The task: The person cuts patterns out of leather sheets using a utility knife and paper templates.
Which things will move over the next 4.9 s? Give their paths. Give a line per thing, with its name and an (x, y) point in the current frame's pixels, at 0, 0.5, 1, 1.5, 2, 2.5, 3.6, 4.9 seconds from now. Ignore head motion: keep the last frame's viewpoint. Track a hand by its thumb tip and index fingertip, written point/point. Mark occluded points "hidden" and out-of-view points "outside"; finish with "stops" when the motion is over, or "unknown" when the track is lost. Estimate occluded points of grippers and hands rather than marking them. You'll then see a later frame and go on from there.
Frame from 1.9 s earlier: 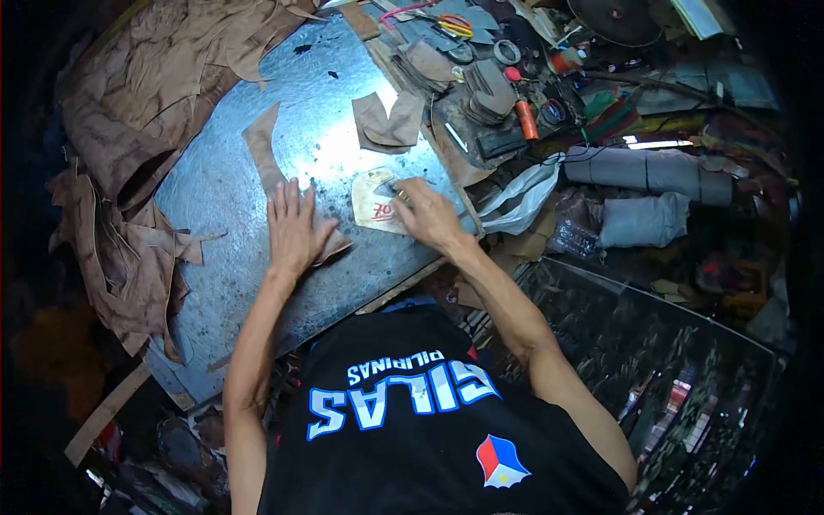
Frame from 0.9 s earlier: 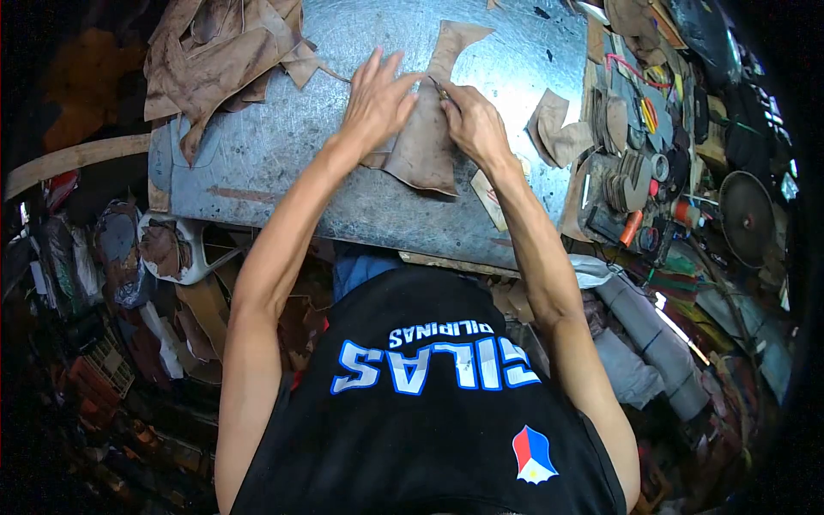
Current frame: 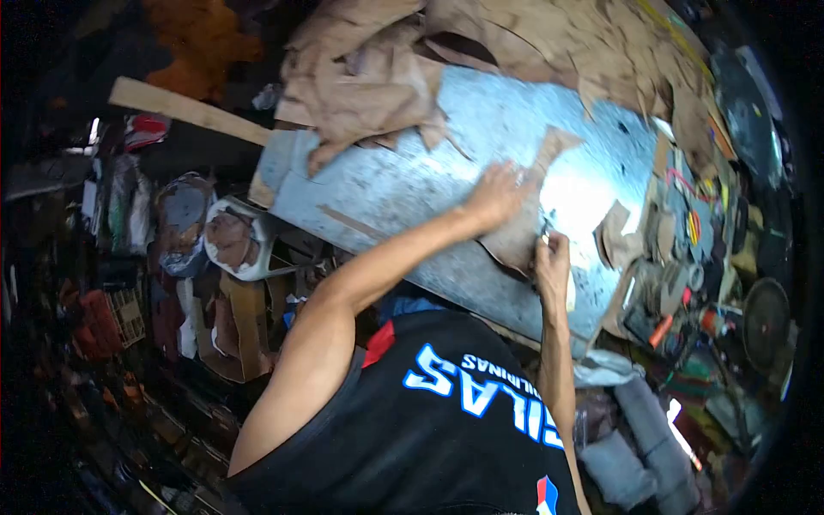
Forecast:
utility knife: (545, 237) (523, 239) (500, 246) (497, 258) (495, 253) (493, 253) (568, 321) (571, 315)
flared brown leather piece: (515, 232) (493, 247) (373, 78) (354, 103) stops
small pointed leather scrap: hidden (552, 153) (552, 153) (552, 153) (552, 153) (552, 153) (561, 145) (570, 110)
blue-grey leather piece: (279, 158) (279, 158) (288, 153) (297, 148) (290, 173) stops
left hand: (518, 201)/(529, 184) (498, 215)/(511, 188) (341, 40)/(349, 25) (303, 149)/(292, 151) (270, 180)/(270, 185) (265, 183)/(267, 183) (552, 211)/(563, 181) (555, 121)/(560, 110)
right hand: (542, 238)/(547, 233) (506, 236)/(511, 240) (484, 238)/(487, 238) (482, 250)/(484, 252) (479, 250)/(479, 249) (477, 248)/(476, 253) (564, 321)/(583, 312) (564, 315)/(582, 308)

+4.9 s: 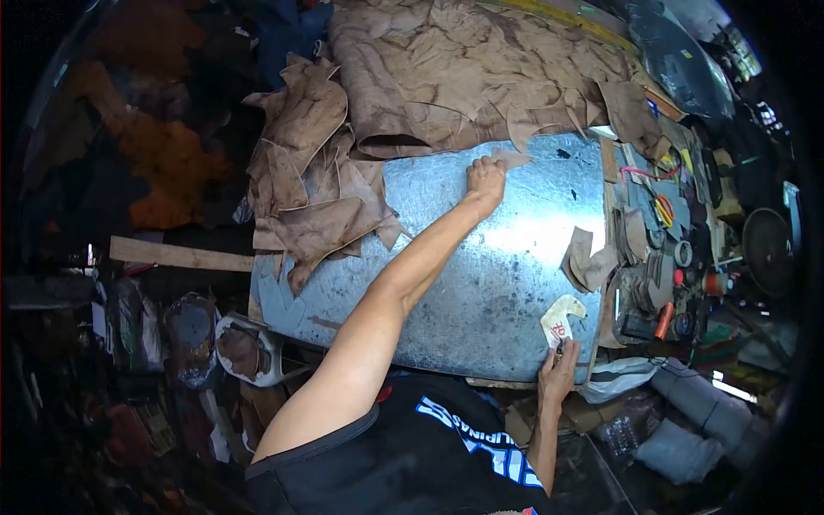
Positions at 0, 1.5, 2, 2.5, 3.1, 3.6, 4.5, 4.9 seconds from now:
utility knife: (560, 349) (559, 350) (558, 348) (558, 346) (557, 348) (557, 348) (524, 317) (534, 288)
small pointed leather scrap: (507, 160) (527, 365) stops
broad tan leather sheet: (470, 75) (472, 63) (480, 52) (538, 171) (510, 176) (480, 244) (442, 263) (468, 230)
left hand: (494, 179)/(496, 166) (384, 82)/(394, 94) (460, 62)/(473, 64) (517, 336)/(525, 335) (435, 188)/(425, 176) (383, 317)/(366, 322) (370, 310)/(366, 317) (377, 314)/(381, 311)
right hand: (554, 351)/(569, 339) (554, 352)/(570, 337) (555, 351)/(568, 334) (555, 351)/(568, 335) (553, 352)/(568, 337) (553, 351)/(564, 337) (522, 293)/(524, 293) (520, 285)/(531, 278)

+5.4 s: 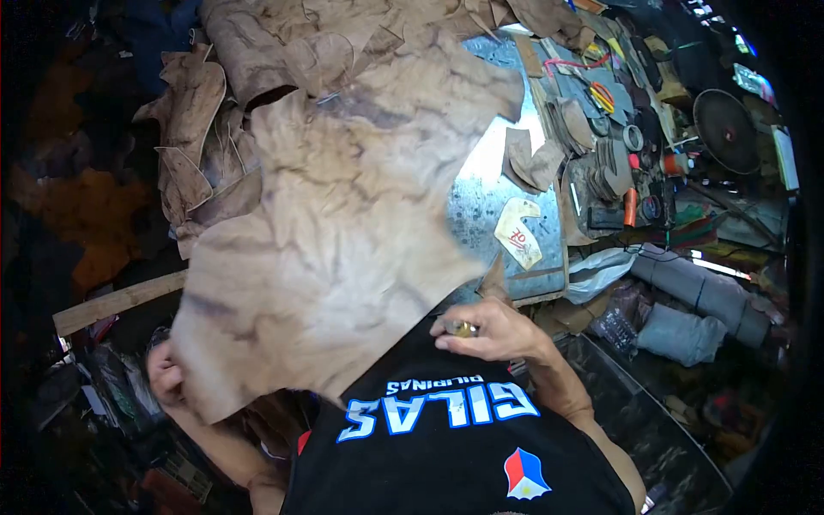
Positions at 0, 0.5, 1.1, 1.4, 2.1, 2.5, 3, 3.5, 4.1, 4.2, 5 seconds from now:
utility knife: (461, 330) (518, 94) (477, 58) (579, 152) (458, 274) (462, 278) (491, 246) (504, 251) (504, 250) (503, 250) (490, 252)
broad tan leather sheet: (341, 232) (352, 190) (371, 166) (381, 115) (416, 160) (417, 162) (426, 169) (438, 184) (432, 157) (431, 148) (378, 98)
left hand: (175, 374)/(200, 343) (275, 286)/(251, 277) (275, 304)/(263, 302) (100, 249)/(97, 235) (387, 88)/(386, 65) (412, 284)/(406, 244) (391, 279)/(389, 265) (432, 268)/(426, 238) (399, 151)/(380, 125) (384, 127)/(361, 106) outside
right hand: (443, 342)/(441, 332) (515, 102)/(513, 88) (491, 68)/(488, 65) (562, 155)/(565, 158) (445, 261)/(440, 262) (448, 263)/(445, 263) (475, 241)/(473, 247) (488, 246)/(490, 255) (489, 244)/(490, 255) (488, 245)/(490, 255) (469, 235)/(468, 246)

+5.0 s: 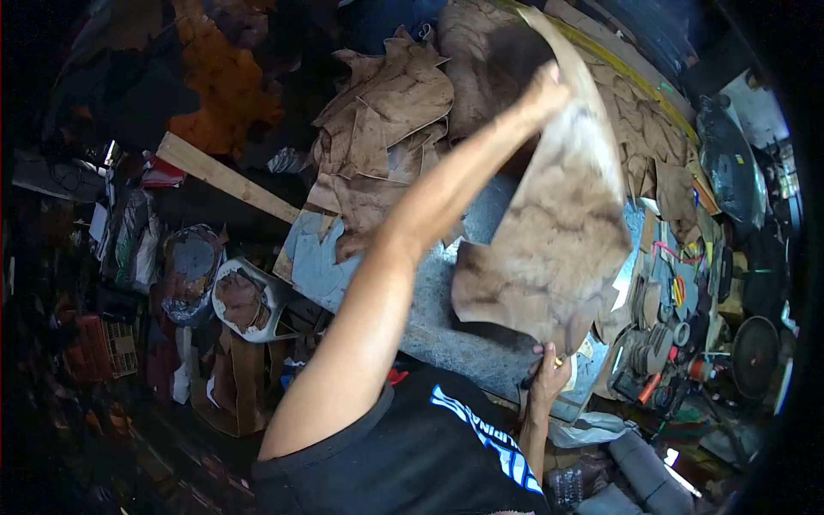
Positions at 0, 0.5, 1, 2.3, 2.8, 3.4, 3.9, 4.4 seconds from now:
utility knife: (558, 363) (466, 287) (516, 317) (537, 319) (537, 318) (539, 320) (534, 338) (532, 385)
broad tan leather sheet: (560, 212) (383, 173) (411, 193) (437, 225) stops
jagged tan leather sheet: hidden (567, 118) (567, 118) (569, 119) (585, 134) (590, 144) (586, 248) (538, 261)
left hand: (571, 85)/(571, 76) (283, 69)/(265, 68) (467, 150)/(453, 121) (514, 114)/(506, 106) (544, 119)/(546, 110) (528, 153)/(528, 141) (528, 272)/(529, 267) (459, 335)/(464, 319)
right hand: (551, 343)/(545, 350) (454, 279)/(445, 293) (501, 308)/(495, 313) (532, 307)/(524, 312) (532, 307)/(524, 313) (533, 310)/(525, 315) (544, 318)/(537, 317) (542, 361)/(534, 364)

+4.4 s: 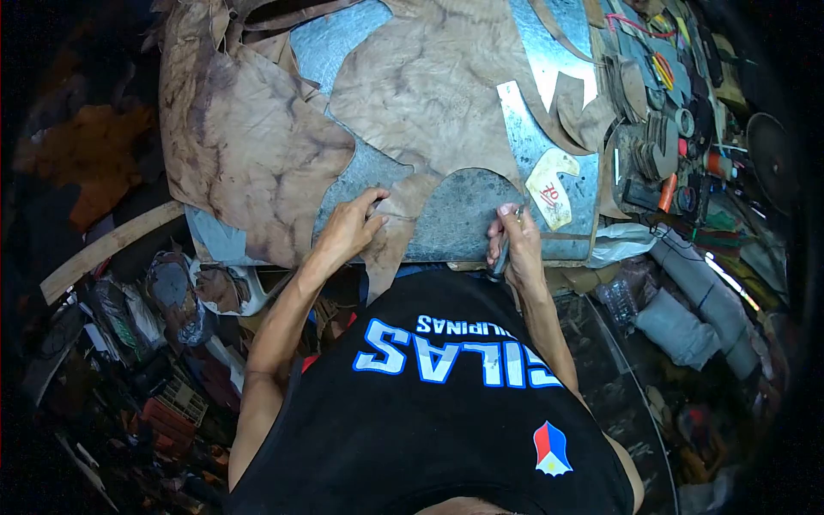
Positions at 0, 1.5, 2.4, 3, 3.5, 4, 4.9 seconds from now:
utility knife: (507, 242) (461, 193) (537, 96) (529, 105) (536, 113) (555, 115) (597, 159)
jagged tan leather sheet: (431, 84) (428, 103) (465, 57) (446, 63) (457, 63) (433, 76) (417, 79)
left hand: (386, 219)/(385, 195) (404, 194)/(393, 181) (477, 97)/(477, 85) (526, 77)/(527, 57) (468, 87)/(468, 56) (375, 53)/(368, 28) (366, 174)/(372, 177)
right hand: (507, 208)/(500, 212) (465, 207)/(465, 187) (533, 99)/(540, 91) (526, 106)/(532, 101) (531, 119)/(543, 109) (550, 117)/(557, 110) (590, 161)/(605, 146)

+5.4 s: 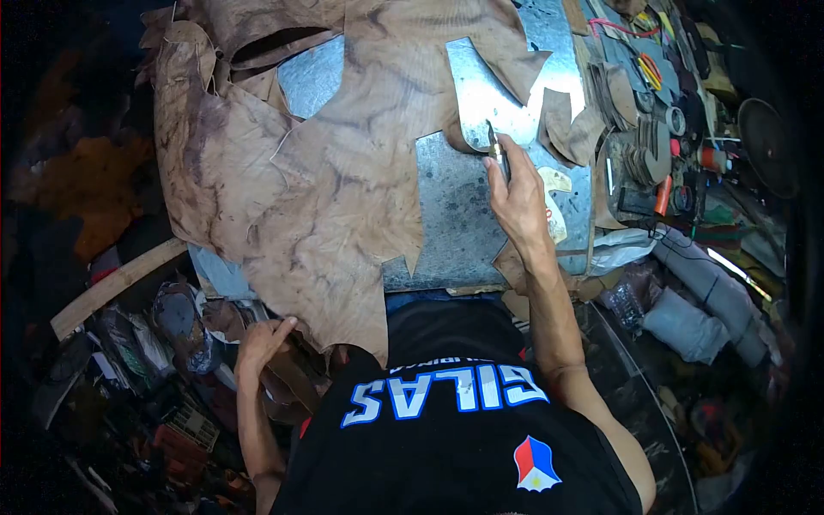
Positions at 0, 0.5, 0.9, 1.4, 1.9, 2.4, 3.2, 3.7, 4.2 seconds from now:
utility knife: (497, 152) (497, 176) (458, 142) (468, 147) (488, 210) (596, 339) outside (629, 205) (444, 296)
jagged tan leather sheet: (354, 167) (354, 160) (362, 160) (358, 164) (384, 132) (344, 173) (361, 126) (358, 32) (406, 154)
curved leather strip: hidden hidden hidden (470, 181) (466, 175) (558, 255) stops
left hand: (289, 320)/(280, 332) (434, 146)/(424, 124) (449, 144)/(437, 119) (450, 145)/(438, 119) (387, 90)/(369, 66) (262, 196)/(252, 190) (289, 320)/(285, 318) unknown
right hand: (492, 160)/(503, 134) (492, 183)/(500, 165) (469, 153)/(463, 137) (482, 160)/(475, 146) (492, 224)/(496, 204) (584, 330)/(595, 331) outside (603, 189)/(606, 186) (430, 299)/(442, 300)

